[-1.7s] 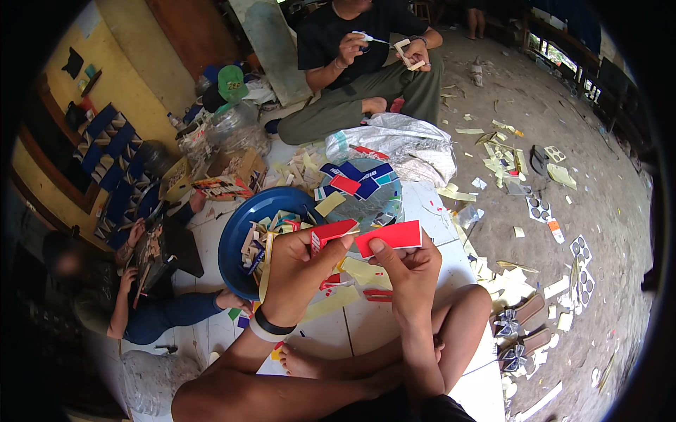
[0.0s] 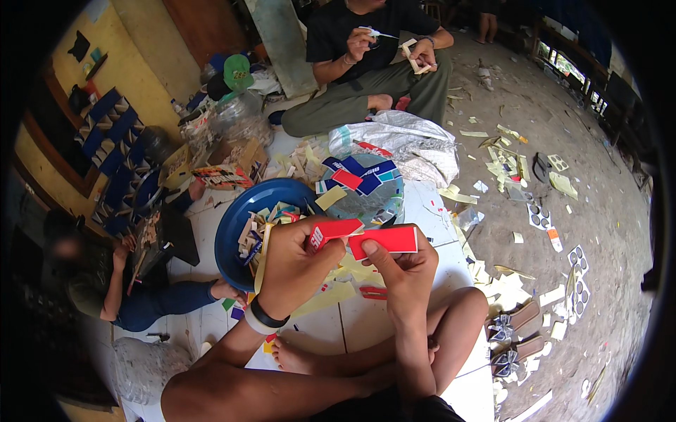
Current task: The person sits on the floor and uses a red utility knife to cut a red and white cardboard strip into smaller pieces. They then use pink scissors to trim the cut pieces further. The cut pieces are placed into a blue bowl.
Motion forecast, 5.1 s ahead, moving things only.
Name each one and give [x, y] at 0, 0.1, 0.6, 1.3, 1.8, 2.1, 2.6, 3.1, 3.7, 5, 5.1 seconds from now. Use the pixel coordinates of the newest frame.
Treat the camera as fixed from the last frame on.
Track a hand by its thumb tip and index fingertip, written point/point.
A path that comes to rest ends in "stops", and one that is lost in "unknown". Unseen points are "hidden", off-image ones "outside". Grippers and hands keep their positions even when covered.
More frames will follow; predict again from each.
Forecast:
red U-shaped piece with white lettering: [330, 231] [327, 227] [322, 227] [327, 232] [329, 233] [342, 246] [348, 249] [343, 241] [334, 241] [323, 225] [318, 222]
red rectangular sticker with white edge: [384, 242] [386, 240] [386, 239] [387, 239] [360, 246] [372, 266] [395, 274] [415, 255] [379, 266] [379, 232] [387, 228]
left hand: [343, 241]/[351, 229] [341, 237]/[348, 226] [346, 238]/[347, 231] [347, 244]/[351, 233] [351, 247]/[358, 237] [361, 259]/[369, 261] [364, 261]/[371, 263] [364, 256]/[370, 246] [371, 263]/[367, 242] [354, 235]/[350, 220] [343, 228]/[344, 223]
right hand: [365, 244]/[375, 236] [368, 242]/[377, 235] [371, 241]/[377, 234] [373, 243]/[378, 230] [363, 252]/[394, 212] [365, 268]/[368, 252] [399, 254]/[399, 250] [407, 256]/[421, 235] [374, 264]/[396, 210] [390, 238]/[382, 228] [400, 235]/[390, 226]

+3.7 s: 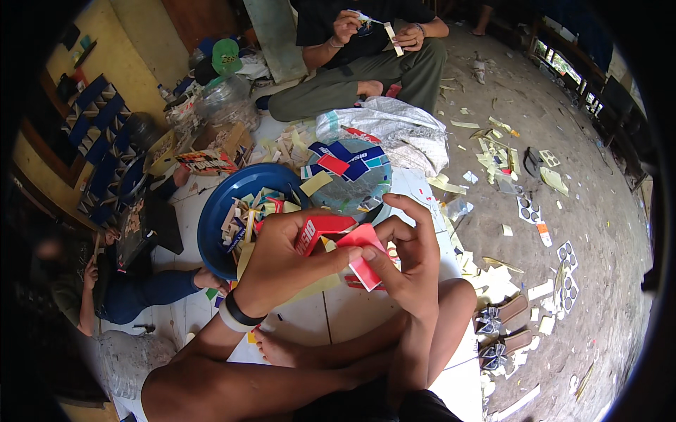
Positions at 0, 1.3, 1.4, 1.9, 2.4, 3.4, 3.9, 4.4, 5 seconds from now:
red U-shaped piece with white lettering: [317, 228] [306, 211] [300, 207] [311, 243] [303, 240] [303, 245] [306, 249] [303, 243] [283, 217]
red rectangular sticker with white edge: [365, 255] [366, 220] [374, 215] [357, 241] [350, 242] [345, 238] [344, 247] [344, 241] [332, 207]
left hand: [356, 252]/[352, 229] [338, 223]/[335, 206] [326, 214]/[328, 209] [304, 230]/[299, 258] [321, 243]/[314, 258] [322, 248]/[303, 254] [329, 257]/[309, 260] [329, 252]/[321, 249] [313, 216]/[315, 217]
right hand: [360, 253]/[384, 196] [377, 226]/[368, 215] [388, 223]/[377, 213] [374, 243]/[358, 232] [367, 244]/[351, 234] [339, 260]/[349, 230] [341, 270]/[346, 238] [346, 269]/[368, 198] [394, 210]/[393, 202]

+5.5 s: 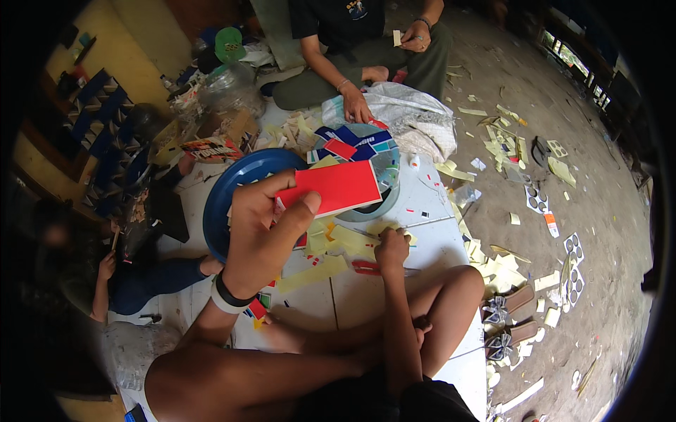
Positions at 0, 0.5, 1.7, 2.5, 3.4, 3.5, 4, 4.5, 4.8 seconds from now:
red U-shaped piece with white lettering: [286, 197] [280, 203] [224, 213] [231, 210] [264, 222] stops
red rectangular sticker with white edge: [338, 188] [329, 178] [282, 183] [286, 181] [316, 204] stops
pink-handled scissors: [380, 238] [382, 241] [355, 252] [330, 252] [321, 257] stops
left hand: [315, 197]/[319, 200] [308, 201]/[316, 191] [257, 220]/[257, 204] [264, 210]/[260, 201] [293, 226]/[272, 226] stops
right hand: [384, 243]/[384, 236] [389, 249]/[391, 238] [362, 267]/[366, 250] [332, 300]/[326, 238] [324, 303]/[316, 242] [322, 300]/[314, 241] [321, 303]/[312, 241] [321, 305]/[312, 243] [322, 304]/[314, 248]

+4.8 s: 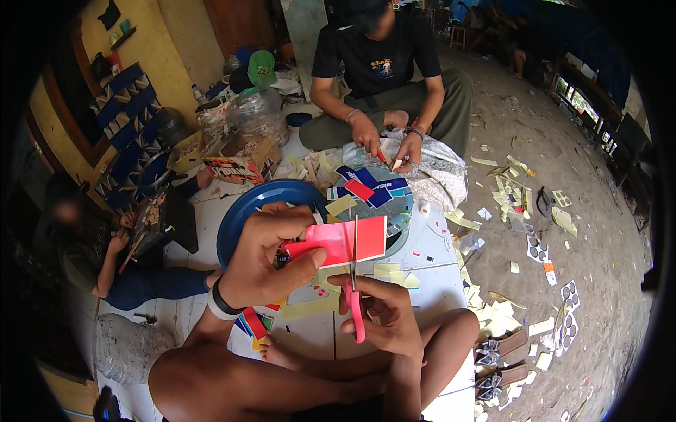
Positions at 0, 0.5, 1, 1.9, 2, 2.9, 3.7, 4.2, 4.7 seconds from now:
red U-shaped piece with white lettering: [296, 250] [296, 251] [299, 255] [303, 254] [298, 250] [315, 252] [331, 276] [323, 264] [338, 280]
red rectangular sticker with white edge: [343, 242] [332, 246] [337, 251] [337, 249] [335, 245] [347, 249] [357, 281] [352, 264] [369, 272]
pink-handled scissors: [354, 284] [353, 282] [355, 287] [376, 281] [373, 290] [370, 338] stops
left hand: [323, 258]/[306, 255] [324, 260]/[308, 256] [328, 267]/[321, 262] [330, 261]/[321, 261] [327, 254]/[319, 256] [340, 262]/[348, 255] [338, 293]/[340, 287] [345, 280]/[344, 273] [353, 298]/[346, 284]
right hand: [333, 329]/[333, 278] [339, 318]/[334, 292] [336, 328]/[333, 292] [354, 321]/[355, 271] [364, 326]/[365, 276] [342, 300]/[336, 282] [361, 291]/[355, 262] [358, 291]/[356, 266] [369, 281]/[364, 273]

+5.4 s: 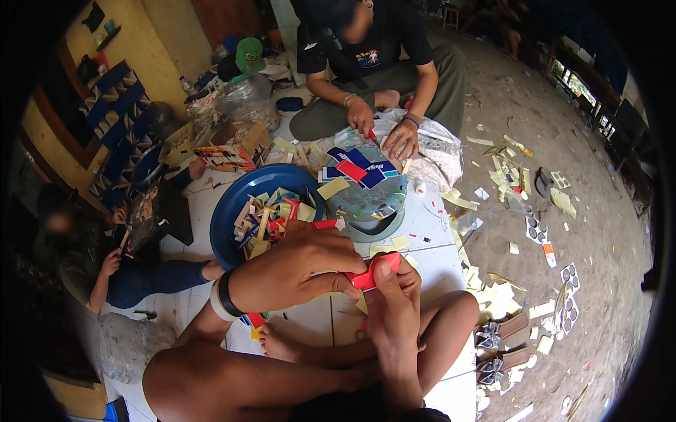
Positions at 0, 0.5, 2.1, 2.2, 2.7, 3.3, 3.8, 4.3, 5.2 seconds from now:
red U-shaped piece with white lettering: [354, 280] [352, 274] [353, 245] [353, 244] [336, 230] [315, 237] [331, 245] [345, 238] [348, 255]
red rectangular sticker with white edge: [380, 269] [385, 274] [368, 254] [367, 254] [363, 240] [342, 224] hidden hidden hidden
left hand: [354, 296]/[351, 279] [358, 302]/[357, 279] [367, 247]/[360, 266] [367, 247]/[362, 265] [364, 247]/[353, 254] [349, 248]/[333, 243] [317, 203]/[315, 224] [322, 204]/[323, 186] [321, 212]/[326, 196]
right hand: [381, 266]/[370, 265] [380, 282]/[376, 273] [363, 258]/[376, 250] [363, 258]/[375, 249] [371, 258]/[391, 243] [340, 281]/[344, 246] [324, 281]/[354, 257] [345, 267]/[367, 263] [350, 285]/[373, 276]

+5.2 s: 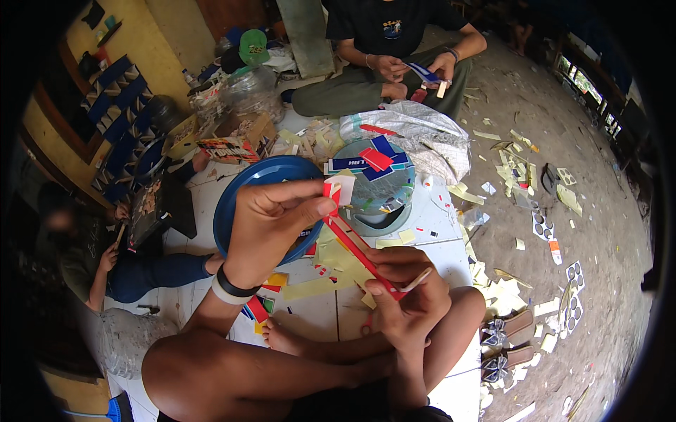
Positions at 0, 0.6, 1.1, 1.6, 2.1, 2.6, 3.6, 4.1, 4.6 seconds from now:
red U-shaped piece with white lettering: [357, 250] [401, 256] [414, 240] [429, 252] [436, 257] [403, 243] [394, 246] [392, 243] [390, 241]
left hand: [329, 205]/[334, 188] [370, 272]/[373, 255] [369, 285]/[377, 267] [370, 297]/[377, 260] [359, 283]/[361, 276] [360, 283]/[358, 271] [375, 297]/[353, 288] [363, 280]/[342, 278] [367, 286]/[362, 277]
right hand: [359, 281]/[382, 272] [430, 246]/[409, 223] [408, 247]/[392, 232] [411, 262]/[408, 242] [404, 265]/[410, 249] [396, 244]/[384, 242] [413, 241]/[392, 253] [412, 241]/[387, 250] [405, 235]/[386, 243]

